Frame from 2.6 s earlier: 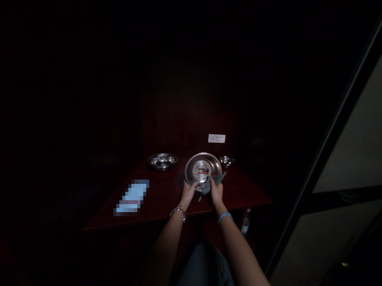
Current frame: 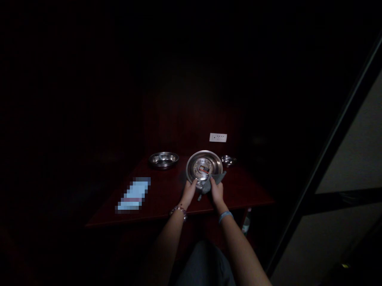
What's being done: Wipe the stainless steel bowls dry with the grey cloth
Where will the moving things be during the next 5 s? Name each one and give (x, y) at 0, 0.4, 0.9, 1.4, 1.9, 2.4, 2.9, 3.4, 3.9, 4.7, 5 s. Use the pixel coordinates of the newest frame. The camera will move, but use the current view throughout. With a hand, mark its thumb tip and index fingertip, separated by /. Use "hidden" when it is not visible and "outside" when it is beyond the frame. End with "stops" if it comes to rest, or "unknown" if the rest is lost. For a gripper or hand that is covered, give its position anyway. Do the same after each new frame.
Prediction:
left hand: (198, 178)/(197, 174) (197, 178)/(197, 174) (197, 178)/(197, 174) (192, 176)/(193, 175) (191, 176)/(192, 177) (191, 176)/(192, 177) (191, 176)/(192, 177) (191, 176)/(192, 176) (191, 175)/(192, 174) (195, 176)/(192, 171) (201, 178)/(197, 173)

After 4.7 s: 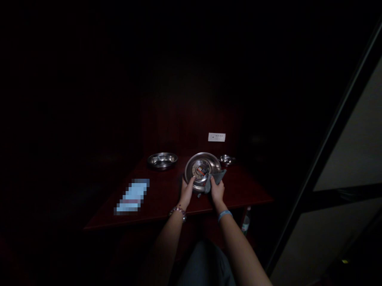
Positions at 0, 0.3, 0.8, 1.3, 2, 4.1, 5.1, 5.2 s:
left hand: (194, 177)/(191, 171) (200, 178)/(196, 173) (200, 183)/(201, 177) unknown

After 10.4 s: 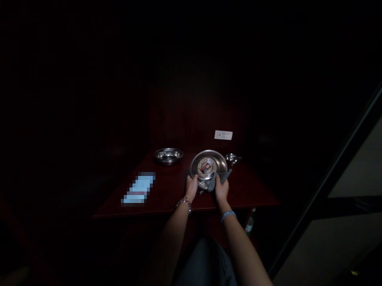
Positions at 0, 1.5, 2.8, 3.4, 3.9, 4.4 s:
left hand: (197, 176)/(198, 173) (197, 173)/(198, 170) (204, 177)/(200, 170) (196, 173)/(197, 171) (210, 181)/(207, 176) (199, 172)/(199, 171)

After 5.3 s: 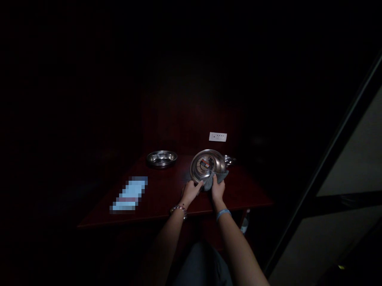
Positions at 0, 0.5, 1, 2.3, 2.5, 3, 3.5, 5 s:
left hand: (202, 182)/(200, 186) (196, 174)/(198, 176) (202, 181)/(199, 187) (192, 173)/(195, 177) (202, 178)/(199, 175) (196, 175)/(197, 177) (205, 182)/(199, 177) (203, 182)/(200, 183)

